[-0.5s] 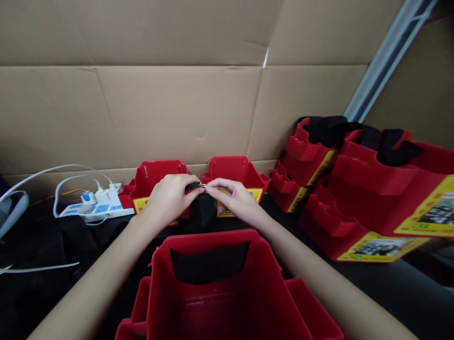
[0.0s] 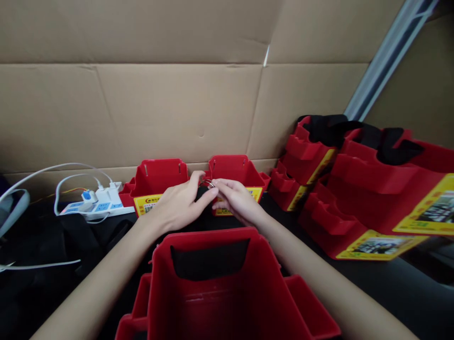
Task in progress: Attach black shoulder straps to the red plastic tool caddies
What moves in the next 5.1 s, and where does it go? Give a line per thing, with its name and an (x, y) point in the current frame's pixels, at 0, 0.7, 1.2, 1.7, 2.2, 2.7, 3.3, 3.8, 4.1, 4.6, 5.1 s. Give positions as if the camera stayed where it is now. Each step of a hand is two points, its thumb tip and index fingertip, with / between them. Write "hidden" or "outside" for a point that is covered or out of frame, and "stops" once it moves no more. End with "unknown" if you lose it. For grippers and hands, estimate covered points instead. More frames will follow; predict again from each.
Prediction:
black strap with metal rings: (203, 193) (205, 196) (203, 195) (203, 193) (200, 197) (199, 194) (208, 188) (201, 181) (182, 175) (197, 194) (201, 196)
left hand: (216, 193)/(206, 175) (204, 197)/(203, 192) (207, 189)/(205, 186) (205, 187)/(204, 184) (204, 187)/(204, 187) (213, 203)/(216, 190) (205, 200)/(207, 183) (207, 174)/(201, 171) (190, 156)/(184, 147) (201, 185)/(201, 192) (207, 186)/(202, 191)
right hand: (212, 180)/(208, 186) (216, 177)/(222, 179) (213, 179)/(218, 175) (210, 183)/(210, 181) (206, 192)/(206, 189) (208, 192)/(209, 191) (219, 176)/(216, 181) (203, 204)/(206, 195) (204, 209)/(199, 195) (214, 186)/(207, 179) (209, 186)/(211, 173)

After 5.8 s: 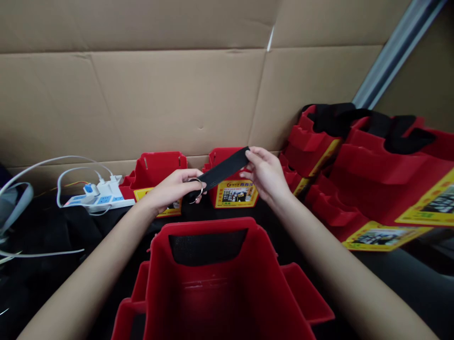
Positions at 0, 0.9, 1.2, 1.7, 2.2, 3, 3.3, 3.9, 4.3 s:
black strap with metal rings: (216, 175) (207, 181) (211, 197) (207, 194) (212, 193) (221, 184) (216, 185) (193, 182) (190, 189)
left hand: (206, 185)/(206, 187) (208, 196)/(208, 193) (204, 193)/(211, 186) (197, 198)/(199, 191) (202, 196)/(202, 186) (212, 188)/(208, 184) (209, 185)/(209, 183) (166, 172)/(164, 172) (160, 180)/(161, 181)
right hand: (244, 151)/(247, 151) (202, 195)/(200, 153) (211, 197)/(206, 197) (216, 179)/(208, 191) (207, 191)/(213, 193) (209, 182)/(222, 184) (210, 179)/(212, 176) (225, 180)/(222, 181) (209, 194)/(220, 187)

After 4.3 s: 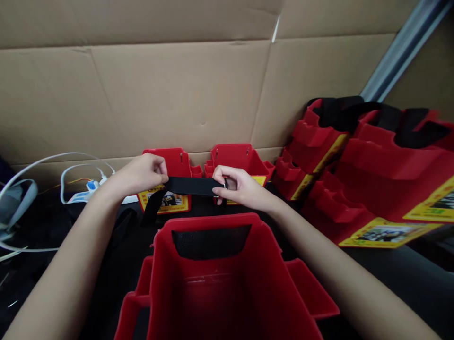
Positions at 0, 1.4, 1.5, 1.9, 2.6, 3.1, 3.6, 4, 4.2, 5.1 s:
black strap with metal rings: (193, 186) (201, 187) (201, 187) (202, 186) (206, 181) (203, 186) (214, 188) (216, 186) (216, 186) (216, 170)
left hand: (163, 177)/(163, 177) (201, 183)/(191, 184) (197, 184)/(187, 185) (201, 186)/(192, 190) (207, 184)/(192, 187) (201, 187)/(183, 184) (216, 195)/(217, 185) (214, 196)/(214, 195) (214, 194)/(211, 195) (207, 178)/(205, 178)
right hand: (212, 191)/(223, 184) (213, 194)/(208, 176) (214, 194)/(208, 176) (215, 192)/(209, 174) (213, 189)/(208, 171) (212, 194)/(208, 179) (213, 202)/(198, 173) (211, 192)/(206, 181) (211, 188)/(208, 179) (225, 169)/(223, 170)

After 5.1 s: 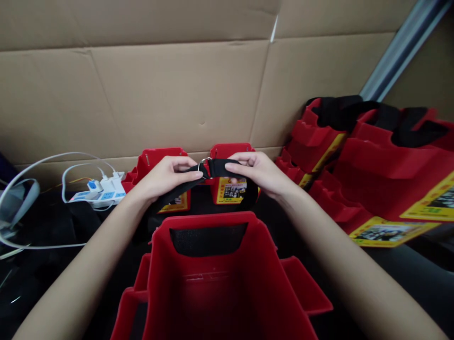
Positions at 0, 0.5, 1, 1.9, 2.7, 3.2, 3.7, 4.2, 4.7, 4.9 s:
red plastic tool caddy: (216, 277) (216, 277) (216, 277) (193, 279) (210, 290) (210, 280) (207, 283) (200, 283) (205, 283) (233, 278)
black strap with metal rings: (214, 169) (207, 177) (186, 168) (207, 294) (188, 250) (196, 245) (184, 235) (184, 247) (189, 246) (210, 239)
left hand: (206, 176)/(203, 177) (203, 158)/(202, 148) (172, 147)/(174, 134) (168, 236)/(186, 238) (191, 230)/(204, 201) (178, 214)/(197, 206) (174, 212)/(186, 219) (169, 245)/(183, 251) (158, 248)/(186, 235) (190, 244)/(209, 235)
right hand: (223, 168)/(221, 169) (202, 183)/(189, 186) (211, 162)/(205, 165) (229, 279)/(189, 264) (279, 247)/(236, 205) (228, 184)/(209, 176) (229, 210)/(208, 210) unknown

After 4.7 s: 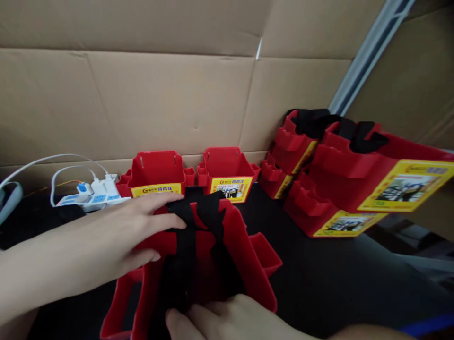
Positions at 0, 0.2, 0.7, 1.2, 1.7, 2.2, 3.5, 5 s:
red plastic tool caddy: (202, 274) (228, 268) (284, 230) (277, 216) (269, 210) (253, 163) (240, 173) (240, 173)
black strap with metal rings: (188, 241) (207, 234) (268, 203) (263, 193) (257, 188) (241, 152) (229, 158) (229, 158)
red plastic tool caddy: (228, 175) (228, 175) (228, 175) (227, 171) (231, 128) (224, 205) (197, 210) (193, 213)
left hand: (159, 244)/(185, 231) (189, 239)/(206, 230) (215, 233)/(224, 212) (219, 183)/(224, 177) (212, 146)/(209, 141) (172, 241)/(187, 242) (154, 227)/(145, 199) (181, 141)/(175, 139)
right hand: (190, 326)/(177, 314) (228, 318)/(211, 306) (288, 254)/(263, 242) (269, 235)/(260, 226) (260, 228)/(258, 224) (241, 189)/(242, 190) (232, 212)/(230, 190) (174, 148)/(169, 128)

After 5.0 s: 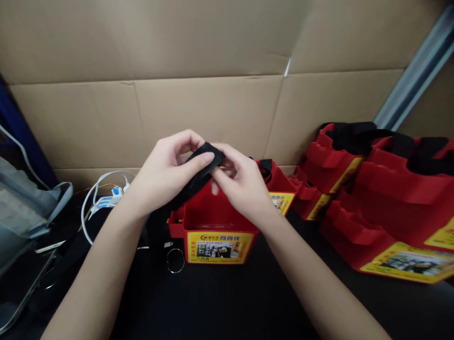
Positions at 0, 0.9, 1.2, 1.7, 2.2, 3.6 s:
black strap with metal rings: (197, 172) (224, 146) (207, 209) (243, 177) (244, 190) (217, 182)
left hand: (217, 158)/(211, 156) (182, 171)/(174, 184) (205, 184)/(209, 190) (163, 185)/(158, 184) (217, 206)/(217, 191) (195, 162)/(191, 165)
right hand: (207, 162)/(202, 144) (291, 132)/(283, 124) (207, 190)/(195, 172) (244, 145)/(240, 153) (239, 147)/(231, 158) (247, 182)/(241, 181)

